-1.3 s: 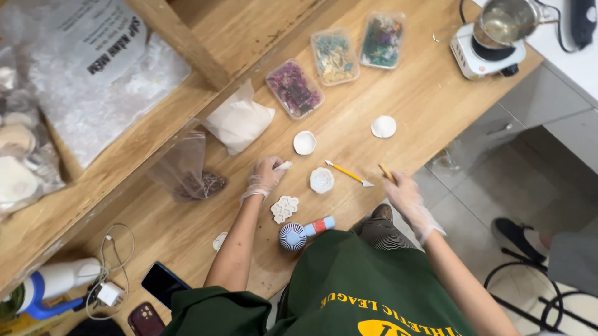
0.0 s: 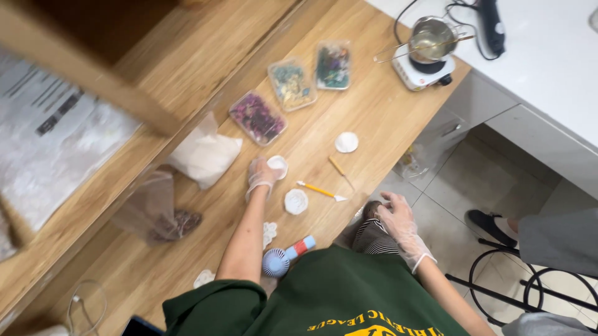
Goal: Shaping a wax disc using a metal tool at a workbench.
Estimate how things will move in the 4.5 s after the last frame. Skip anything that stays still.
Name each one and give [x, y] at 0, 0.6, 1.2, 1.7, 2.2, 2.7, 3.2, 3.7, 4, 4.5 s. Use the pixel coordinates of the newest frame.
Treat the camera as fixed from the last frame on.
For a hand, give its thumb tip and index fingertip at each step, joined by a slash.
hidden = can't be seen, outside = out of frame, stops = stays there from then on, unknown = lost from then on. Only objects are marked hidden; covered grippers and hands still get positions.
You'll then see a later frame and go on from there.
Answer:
smooth white wax disc: [277, 167] [303, 139] [378, 112] [371, 85] [364, 87] [383, 91] [404, 75] [396, 67] [397, 67] [404, 69]
long gold metal spoon: [447, 42] [447, 42] [433, 69] [418, 77] [415, 75] [424, 80] [441, 54] [433, 70] [432, 71] [441, 55]
left hand: [283, 169]/[267, 160] [304, 131]/[300, 127] [361, 110]/[376, 104] [349, 78]/[375, 75] [346, 79]/[367, 78] [368, 80]/[379, 83] [394, 60]/[395, 67] [394, 49]/[385, 59] [390, 53]/[383, 58] [396, 55]/[396, 59]
right hand: [379, 205]/[381, 193] [459, 77]/[476, 68] [449, 67]/[445, 71] [448, 68]/[455, 67] [437, 72]/[433, 71] [451, 77]/[444, 77] [476, 51]/[467, 49] [457, 65]/[451, 65] [461, 67]/[453, 68] [471, 53]/[464, 51]

